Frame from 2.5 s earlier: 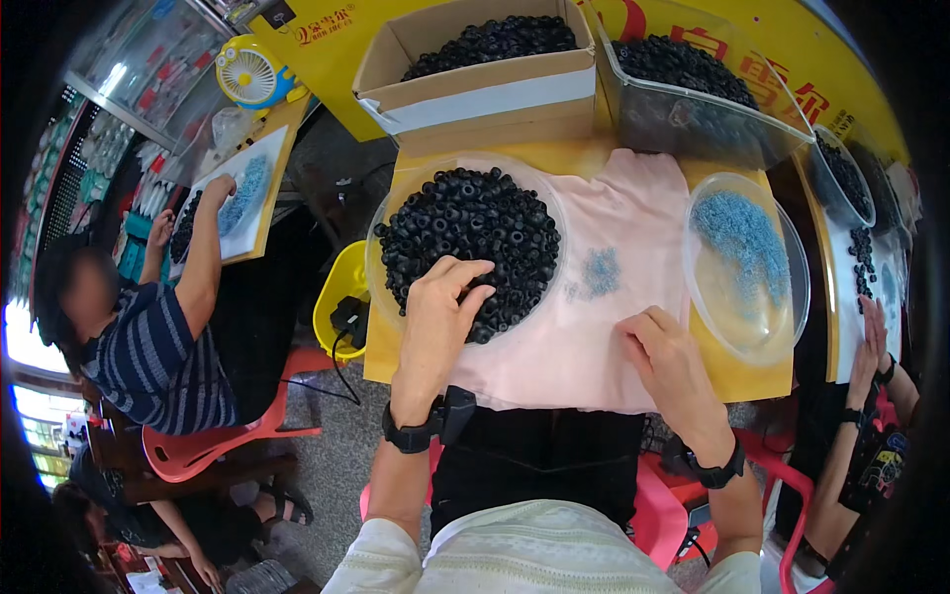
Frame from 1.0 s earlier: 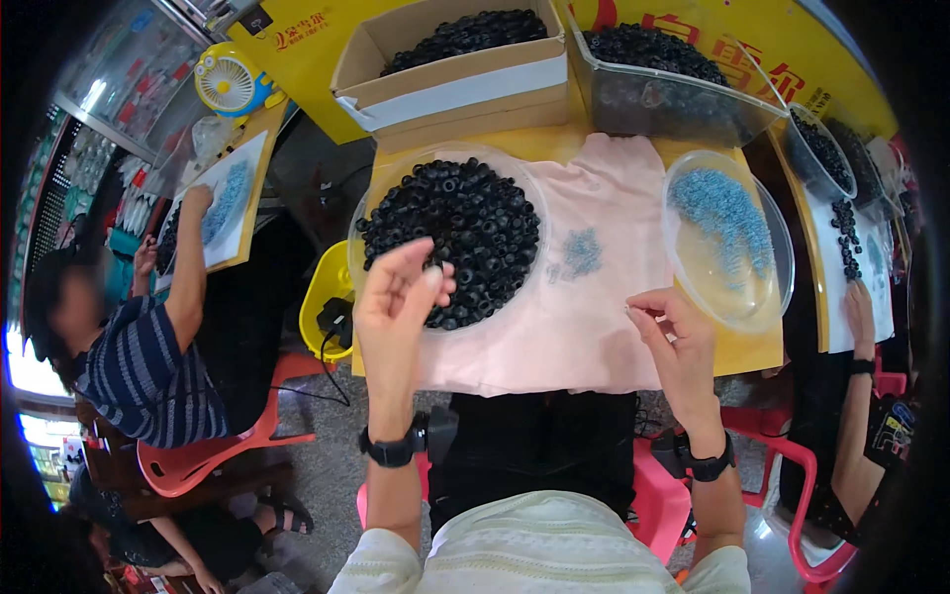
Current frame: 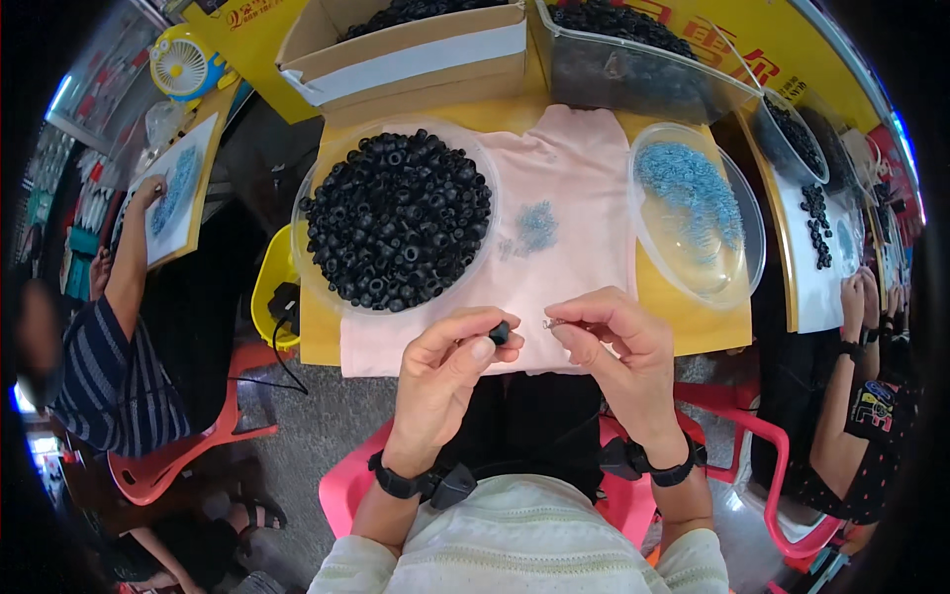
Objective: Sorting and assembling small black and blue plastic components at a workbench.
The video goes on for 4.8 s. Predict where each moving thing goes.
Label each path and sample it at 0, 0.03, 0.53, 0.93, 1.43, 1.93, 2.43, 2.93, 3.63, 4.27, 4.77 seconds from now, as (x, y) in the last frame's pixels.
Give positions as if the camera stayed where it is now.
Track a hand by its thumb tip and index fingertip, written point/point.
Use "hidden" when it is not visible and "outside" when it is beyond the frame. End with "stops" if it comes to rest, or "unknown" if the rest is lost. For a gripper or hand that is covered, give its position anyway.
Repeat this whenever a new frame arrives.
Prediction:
black plastic barrel cap: (500, 333) (501, 334) (518, 371) (523, 377) (512, 370) (468, 366) (473, 364) (486, 376) (516, 379) (520, 347) (527, 359)
small bluish metal spring: (552, 322) (553, 325) (545, 368) (534, 382) (501, 374) (471, 365) (475, 365) (489, 376) (518, 378) (523, 344) hidden
small black plastic plunger: hidden hidden hidden hidden hidden hidden hidden (539, 285) (554, 303) (558, 335) (546, 351)
left hand: (488, 346)/(494, 313) (484, 344)/(494, 313) (506, 377)/(514, 347) (515, 390)/(512, 359) (497, 375)/(505, 354) (453, 371)/(473, 351) (462, 369)/(473, 357) (471, 381)/(485, 364) (505, 383)/(514, 368) (506, 355)/(517, 335) (523, 375)/(519, 345)
right hand: (563, 334)/(556, 313) (562, 337)/(555, 315) (557, 380)/(557, 361) (541, 391)/(537, 371) (527, 390)/(515, 355) (461, 251)/(461, 241) (428, 232)/(415, 224) (551, 298)/(547, 279) (570, 310)/(568, 299) (562, 347)/(552, 316) (555, 360)/(549, 336)

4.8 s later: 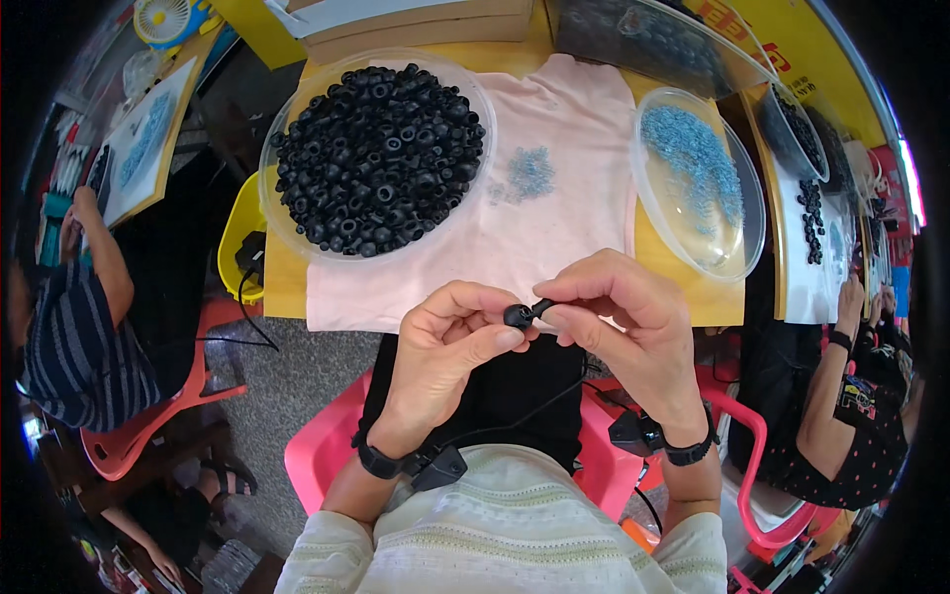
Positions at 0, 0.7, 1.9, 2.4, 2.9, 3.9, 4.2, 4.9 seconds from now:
black plastic barrel cap: (517, 316) (524, 312) (524, 311) (525, 315) (525, 313) (548, 311) (557, 317) (555, 326)
small black plastic plunger: (542, 307) (541, 304) (545, 303) (542, 307) (538, 304) (558, 303) (568, 308) hidden
left hand: (512, 335)/(508, 300) (519, 328)/(518, 297) (520, 328)/(517, 297) (522, 334)/(520, 304) (519, 326)/(520, 306) (533, 318)/(539, 304) (542, 321)/(547, 312) (538, 322)/(558, 318)
right hand: (551, 319)/(546, 290) (552, 314)/(542, 289) (555, 314)/(555, 294) (551, 314)/(543, 295) (547, 315)/(543, 288) (565, 325)/(572, 294) (567, 334)/(579, 301) (562, 337)/(572, 304)

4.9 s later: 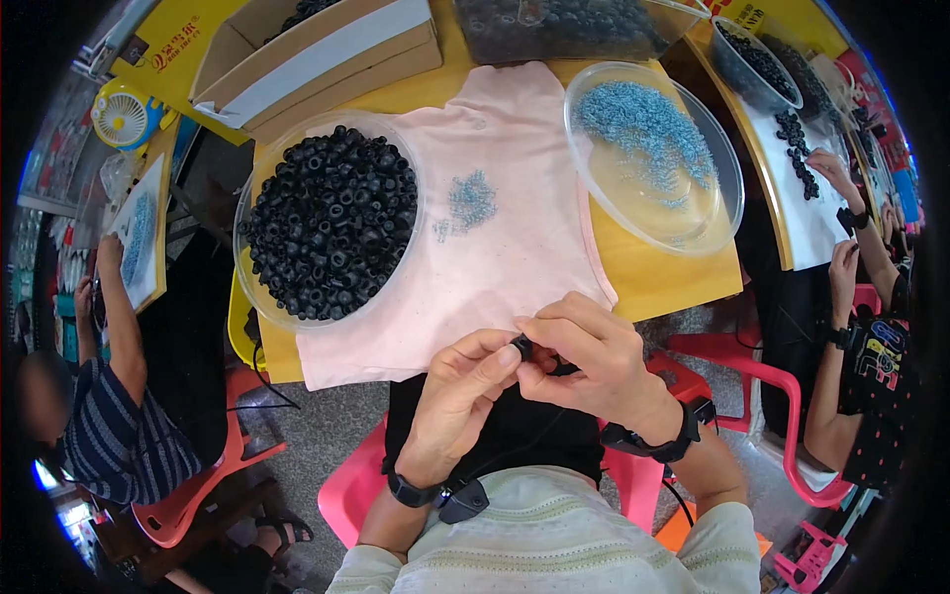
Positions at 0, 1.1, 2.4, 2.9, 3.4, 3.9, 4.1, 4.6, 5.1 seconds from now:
black plastic barrel cap: (521, 347) hidden (482, 366) (491, 368) (512, 378) (513, 377) (520, 373) (513, 360) (504, 363)
left hand: (503, 347)/(526, 337) (510, 335)/(524, 328) (475, 380)/(490, 363) (491, 380)/(504, 360) (513, 393)/(508, 374) (512, 399)/(507, 372) (518, 393)/(514, 368) (512, 375)/(518, 357) (492, 369)/(516, 356)
right hand: (532, 357)/(527, 325) (527, 354)/(518, 303) (487, 380)/(486, 351) (503, 387)/(474, 331) (537, 391)/(533, 372) (537, 392)/(548, 379) (539, 389)/(549, 375) (538, 383)/(546, 357) (498, 375)/(495, 333)

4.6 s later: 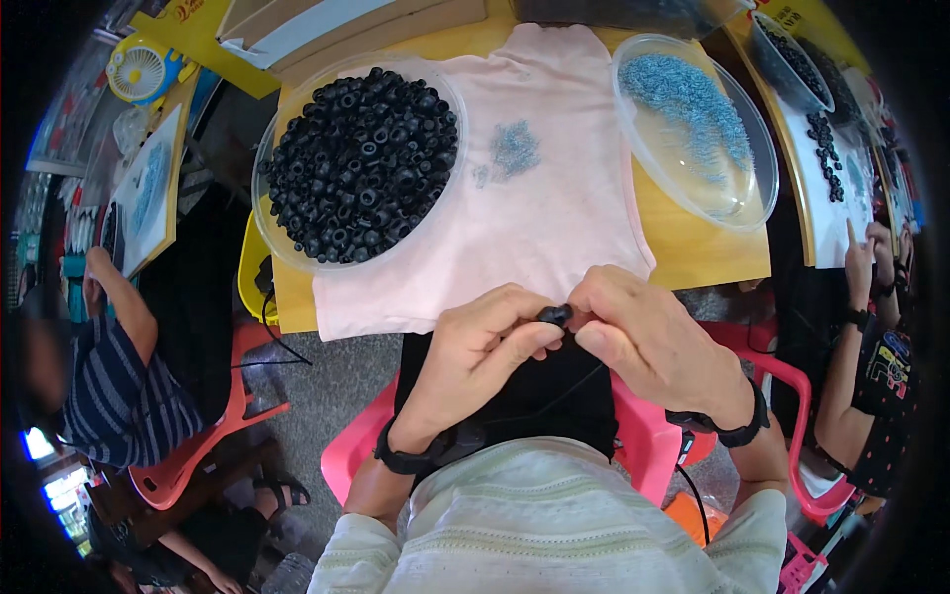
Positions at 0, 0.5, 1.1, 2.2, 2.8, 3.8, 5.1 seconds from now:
black plastic barrel cap: hidden hidden hidden hidden (383, 239) (467, 301) (482, 309)
left hand: (548, 333)/(555, 314) (528, 324)/(553, 312) (477, 285)/(545, 293) (333, 198)/(328, 167) (382, 259)/(373, 214) (454, 307)/(465, 279) (470, 323)/(478, 284)
right hand: (577, 342)/(587, 314) (531, 333)/(534, 285) (531, 316)/(551, 292) (563, 57)/(561, 43) (508, 199)/(497, 188) (523, 177)/(517, 170) (576, 211)/(562, 200)

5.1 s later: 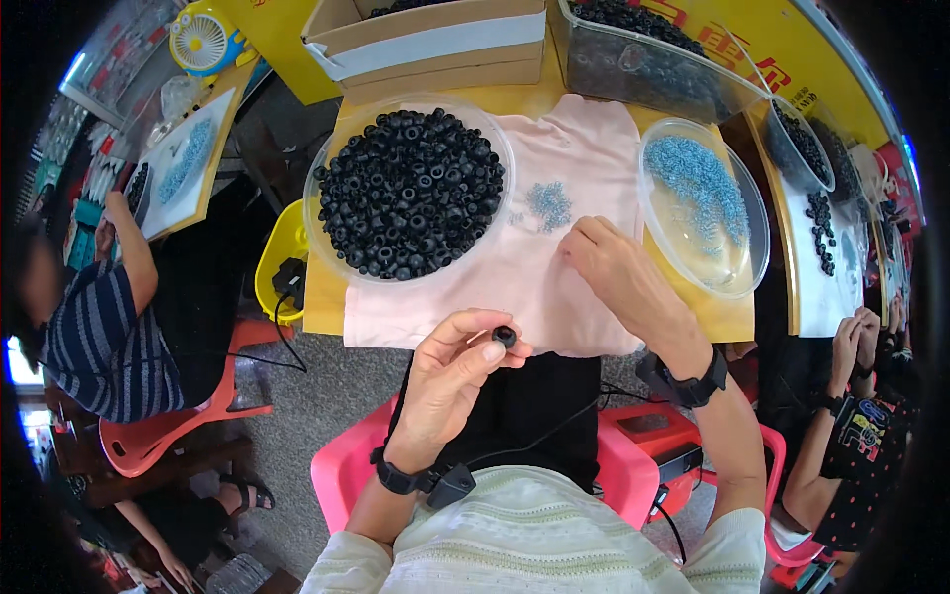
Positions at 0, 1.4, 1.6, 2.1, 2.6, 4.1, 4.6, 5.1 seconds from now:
black plastic barrel cap: (505, 337) (489, 330) (459, 363) (457, 357) (514, 351) (542, 348) (547, 343) (558, 352)
small bluish metal spring: hidden (493, 330) (463, 363) (461, 356) (518, 349) hidden hidden hidden
small black plastic plunger: hidden hidden hidden (416, 233) (552, 297) (551, 336) (556, 331) hidden
left hand: (493, 347)/(504, 316) (478, 337)/(492, 318) (448, 374)/(463, 349) (446, 368)/(459, 345) (505, 356)/(513, 338) (533, 358)/(534, 336) (534, 350)/(539, 339) (541, 358)/(546, 344)
right hand: (590, 268)/(580, 257) (495, 302)/(483, 280) (431, 249)/(439, 240) (429, 239)/(431, 223) (560, 306)/(554, 285) (560, 345)/(557, 326) (563, 361)/(564, 321) (566, 361)/(568, 334)

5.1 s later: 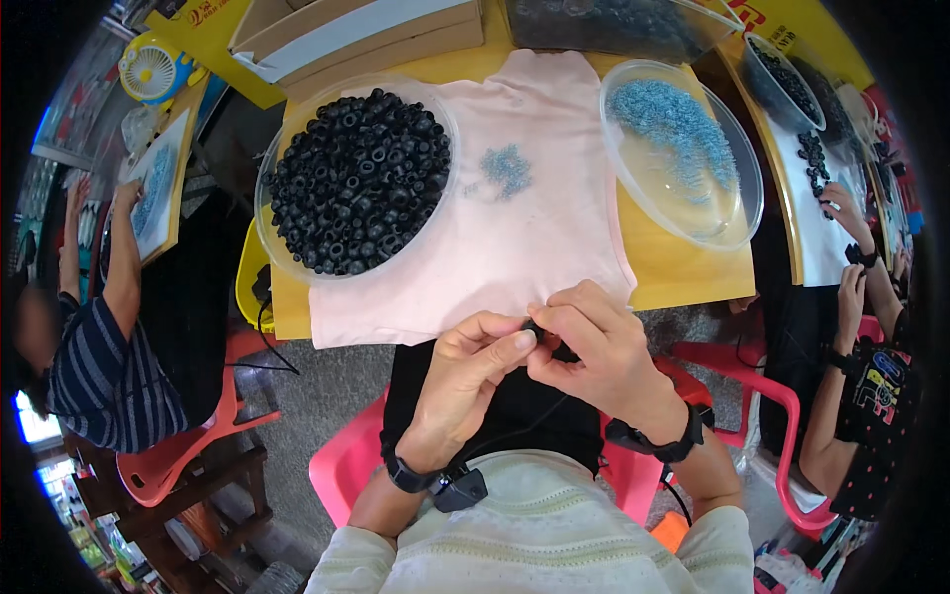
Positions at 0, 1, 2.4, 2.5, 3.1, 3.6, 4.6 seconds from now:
black plastic barrel cap: (531, 330) (521, 312) hidden hidden hidden hidden hidden
black plastic barrel cap: hidden hidden hidden hidden hidden (411, 259) (475, 309)
small bluish metal spring: hidden hidden hidden hidden hidden (512, 211) (513, 311)
left hand: (514, 338)/(518, 322) (504, 313)/(533, 311) (370, 195)/(374, 168) (369, 194)/(372, 170) (330, 196)/(329, 174) (400, 274)/(408, 232) (462, 322)/(467, 286)
right hand: (542, 339)/(537, 310) (523, 332)/(523, 290) (545, 161)/(544, 152) (539, 184)/(538, 175) (489, 201)/(486, 193) (525, 232)/(517, 212) (527, 313)/(522, 295)

